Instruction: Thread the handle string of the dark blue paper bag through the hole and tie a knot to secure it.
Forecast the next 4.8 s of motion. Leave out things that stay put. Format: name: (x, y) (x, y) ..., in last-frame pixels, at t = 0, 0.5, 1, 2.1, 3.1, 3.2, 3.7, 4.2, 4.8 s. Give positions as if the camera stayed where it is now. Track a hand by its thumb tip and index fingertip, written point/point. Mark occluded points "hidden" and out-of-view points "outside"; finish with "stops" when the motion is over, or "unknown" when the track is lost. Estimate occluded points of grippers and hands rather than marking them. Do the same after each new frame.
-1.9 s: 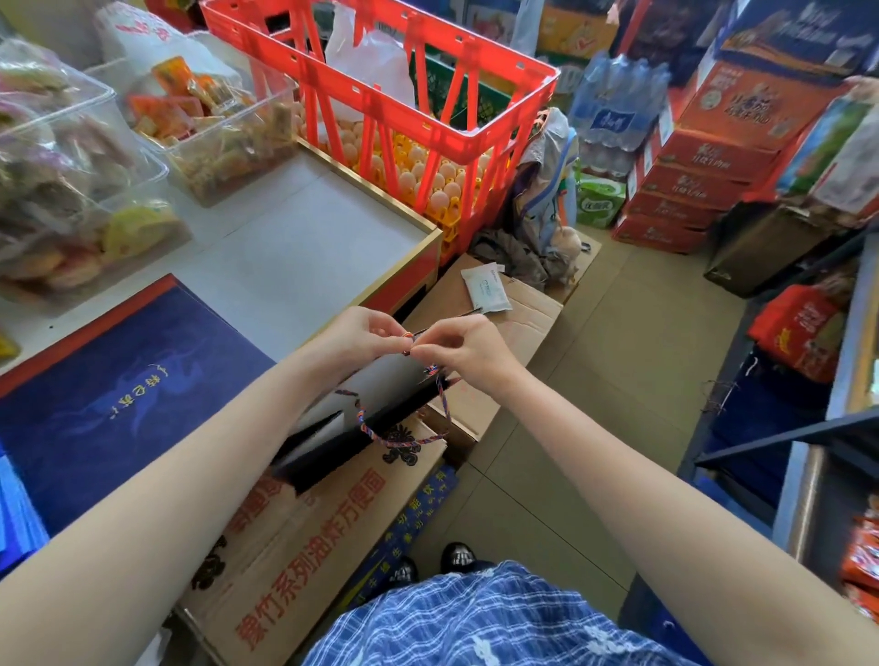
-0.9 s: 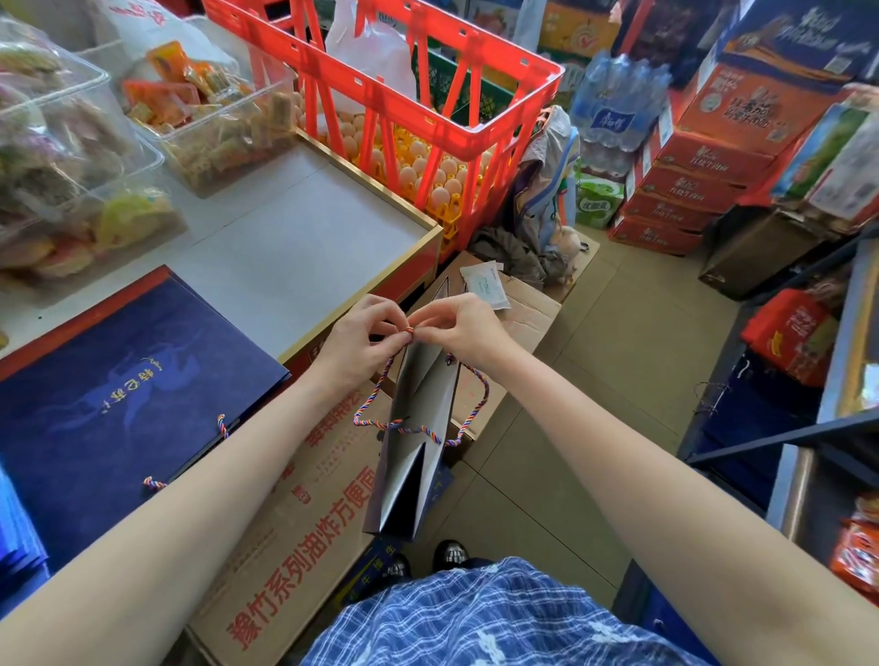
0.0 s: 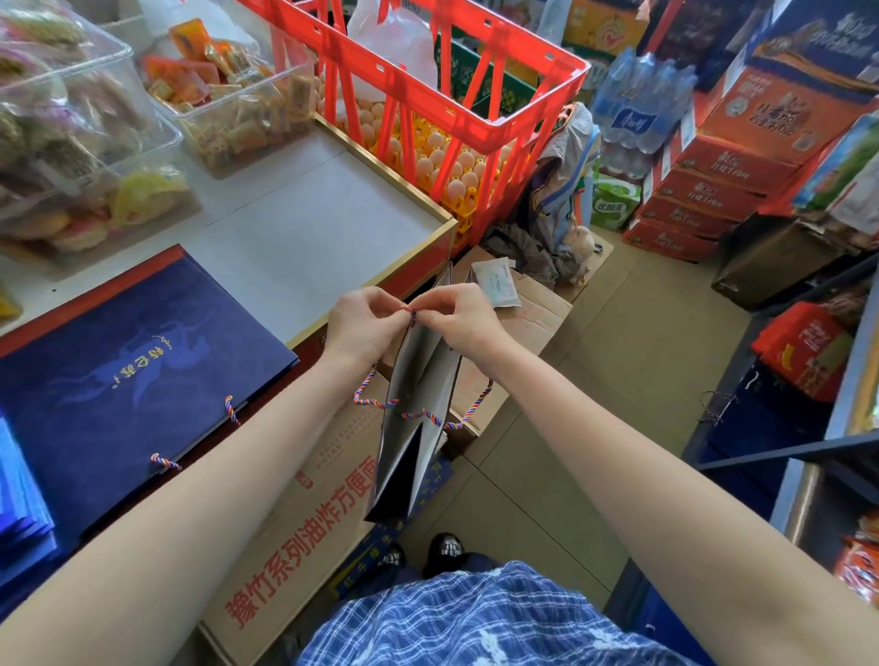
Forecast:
dark blue paper bag with rope handles: (416, 402) (417, 405) (415, 403) (433, 401) (408, 399) (422, 400) (446, 405) (443, 390) (398, 395)
left hand: (411, 309)/(408, 307) (412, 320)/(393, 299) (404, 318)/(402, 308) (398, 322)/(402, 319) (402, 335)/(410, 330) (406, 327)/(410, 331) (412, 329)/(404, 332) (392, 313)/(378, 327) (366, 374)/(380, 353)
right hand: (417, 313)/(404, 311) (424, 309)/(407, 314) (399, 325)/(398, 312) (412, 317)/(398, 317) (410, 321)/(404, 314) (415, 325)/(410, 318) (414, 338)/(399, 303) (419, 392)/(415, 387) (365, 368)/(370, 369)

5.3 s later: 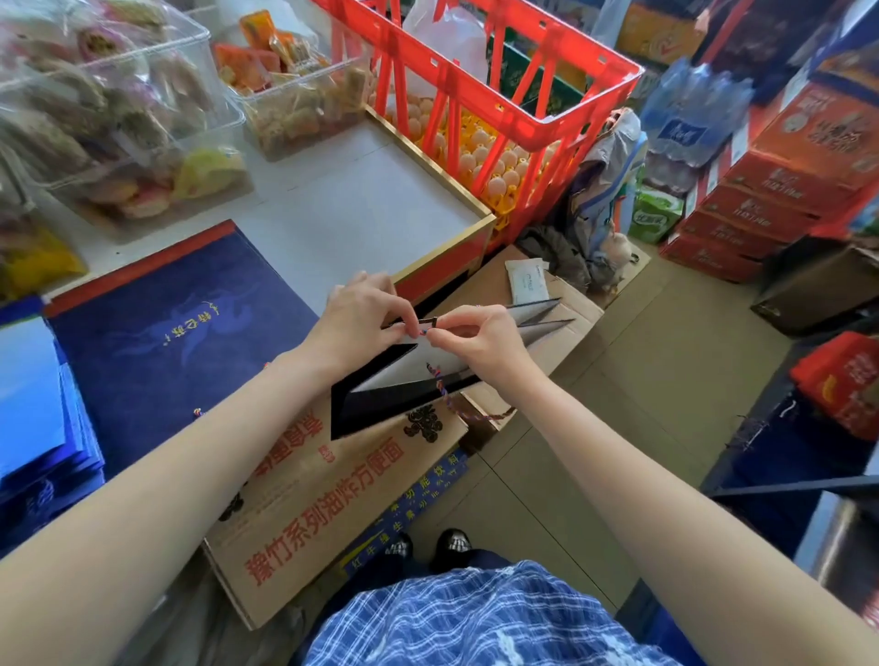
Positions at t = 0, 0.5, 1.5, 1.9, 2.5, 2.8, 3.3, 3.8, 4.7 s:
dark blue paper bag with rope handles: (433, 364) (417, 359) (427, 348) (415, 352) (407, 350) (409, 350) (408, 354) (408, 350) (427, 354)
left hand: (420, 326)/(419, 332) (404, 297)/(401, 330) (384, 317)/(375, 320) (380, 304)/(376, 315) (381, 303)/(375, 303) (392, 311)/(389, 312) (397, 311)/(394, 312) (391, 307)/(387, 308) (410, 332)/(406, 345)
right hand: (427, 330)/(428, 329) (403, 318)/(404, 315) (393, 308)/(393, 305) (396, 315)/(390, 313) (388, 306)/(384, 303) (396, 308)/(388, 310) (384, 327)/(389, 311) (396, 317)/(393, 306) (417, 314)/(412, 312)

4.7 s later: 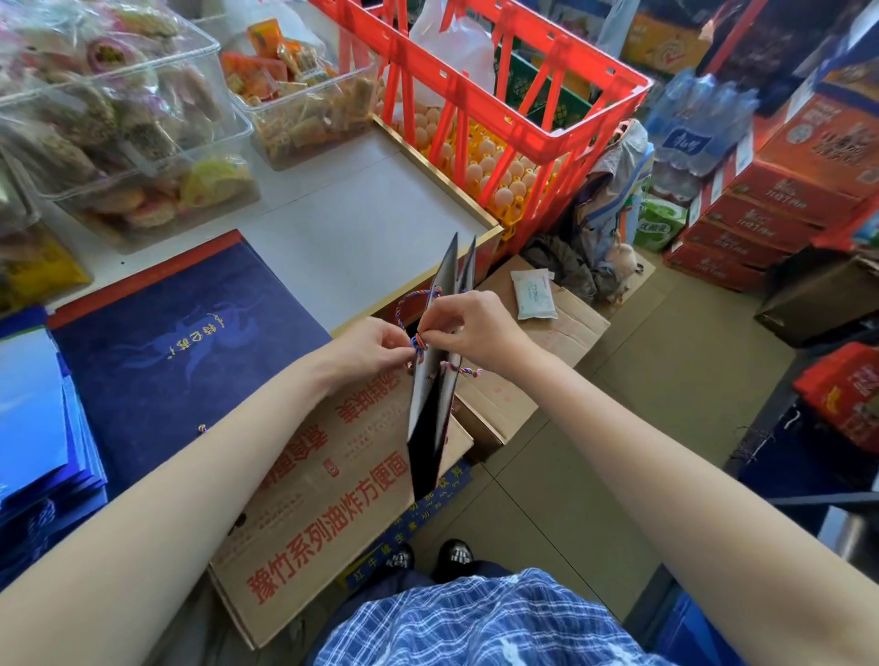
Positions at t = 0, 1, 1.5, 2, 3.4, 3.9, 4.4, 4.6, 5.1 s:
left hand: (421, 351)/(417, 364) (419, 325)/(421, 336) (392, 307)/(388, 302) (478, 348)/(465, 371) (438, 333)/(438, 331) (450, 331)/(448, 332) (451, 333)/(454, 334) (449, 326)/(452, 326) (438, 343)/(444, 339)
right hand: (428, 332)/(423, 331) (454, 352)/(453, 351) (454, 345)/(442, 340) (462, 320)/(464, 307) (446, 352)/(442, 342) (450, 335)/(450, 320) (456, 339)/(448, 337) (461, 333)/(449, 329) (454, 342)/(445, 337)

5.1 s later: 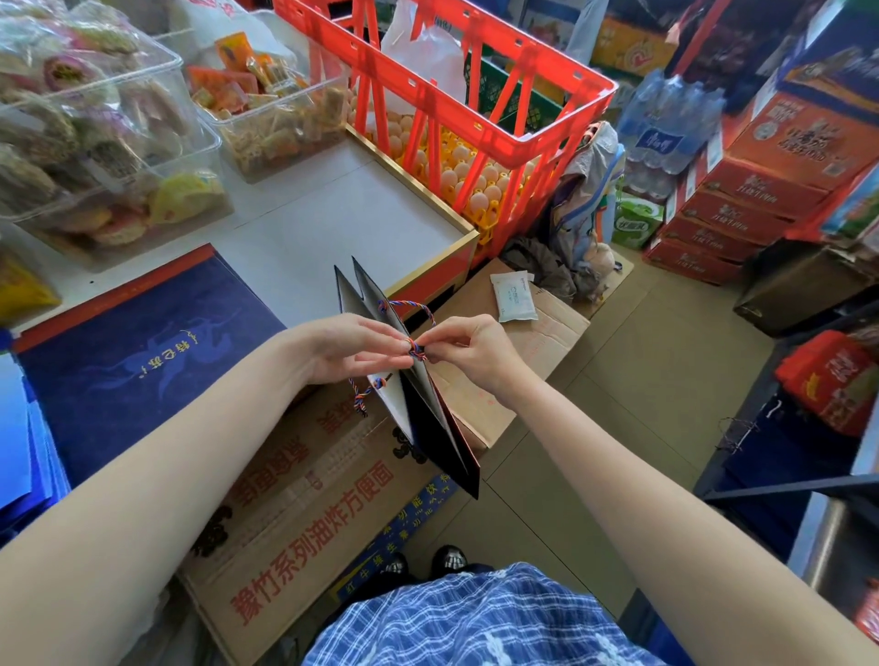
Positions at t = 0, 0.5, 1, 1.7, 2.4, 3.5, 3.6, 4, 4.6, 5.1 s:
dark blue paper bag with rope handles: (413, 384) (416, 385) (425, 380) (429, 381) (442, 376) (437, 379) (436, 378) (449, 373) (439, 376) (448, 374)
left hand: (409, 351)/(415, 346) (412, 354)/(417, 347) (424, 350)/(422, 338) (426, 342)/(425, 343) (453, 340)/(439, 347) (446, 319)/(441, 312) (447, 315)/(448, 312) (448, 300)/(455, 303) (454, 318)/(458, 324) (449, 329)/(453, 337)
right hand: (426, 349)/(417, 344) (426, 349)/(414, 342) (438, 341)/(434, 331) (444, 343)/(435, 333) (441, 341)/(436, 326) (433, 336)/(436, 321) (436, 342)/(438, 328) (442, 336)/(438, 318) (451, 338)/(440, 346) (459, 349)/(456, 351)

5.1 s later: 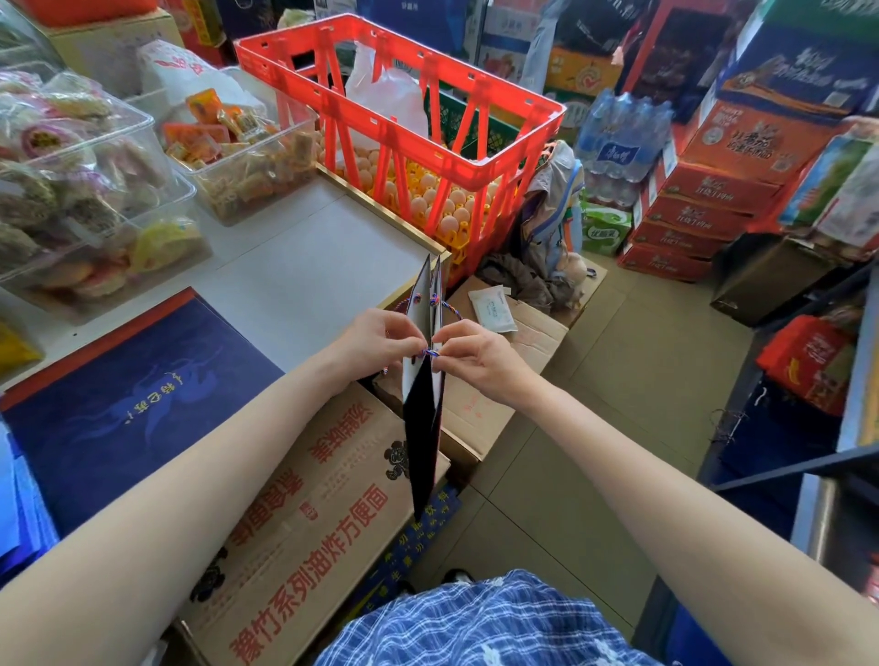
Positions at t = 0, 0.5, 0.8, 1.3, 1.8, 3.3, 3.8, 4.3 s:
dark blue paper bag with rope handles: (424, 387) (429, 385) (419, 390) (429, 394) (440, 395) (481, 373) (481, 375) (472, 340)
left hand: (421, 344)/(424, 351) (430, 345)/(424, 335) (433, 339)/(422, 368) (436, 358)/(426, 372) (431, 370)/(436, 396) (497, 217)/(519, 242) (461, 294)/(460, 304) (481, 345)/(470, 353)
right hand: (433, 362)/(431, 365) (435, 363)/(442, 345) (438, 363)/(441, 353) (453, 347)/(441, 344) (470, 321)/(457, 322) (534, 232)/(517, 229) (500, 237)/(482, 242) (537, 248)/(522, 236)

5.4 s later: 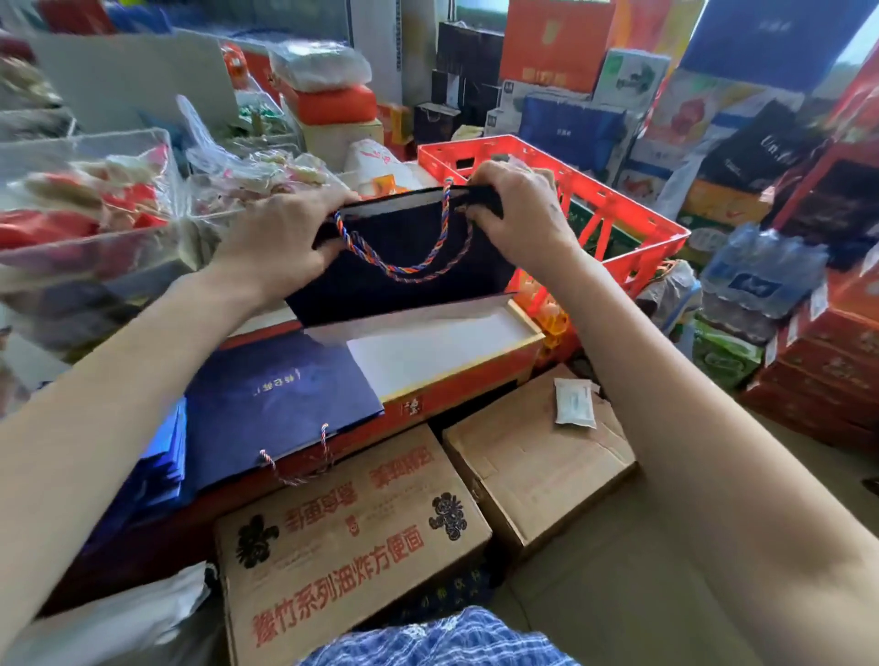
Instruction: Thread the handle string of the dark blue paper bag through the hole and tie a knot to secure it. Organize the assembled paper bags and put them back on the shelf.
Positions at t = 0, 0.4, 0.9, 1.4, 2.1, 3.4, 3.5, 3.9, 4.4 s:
dark blue paper bag with rope handles: (405, 261) (288, 393) (291, 392) (280, 393) (277, 383) (271, 356) (287, 348) (463, 390) (717, 629)
stack of dark blue paper bags: (275, 395) (275, 395) (275, 395) (275, 395) (281, 390) (286, 370) (304, 364) (469, 419) (697, 663)
left hand: (343, 232)/(357, 188) (255, 474)/(262, 434) (292, 456)/(280, 442) (274, 479)/(255, 440) (274, 459)/(242, 439) (229, 431)/(230, 417) (223, 421)/(218, 411) (379, 421)/(377, 421) (587, 584)/(569, 598)
right hand: (471, 202)/(467, 183) (368, 438)/(354, 414) (319, 446)/(360, 407) (343, 442)/(359, 403) (329, 424)/(346, 388) (340, 372)/(339, 346) (360, 356)/(362, 322) (543, 442)/(556, 405) outside

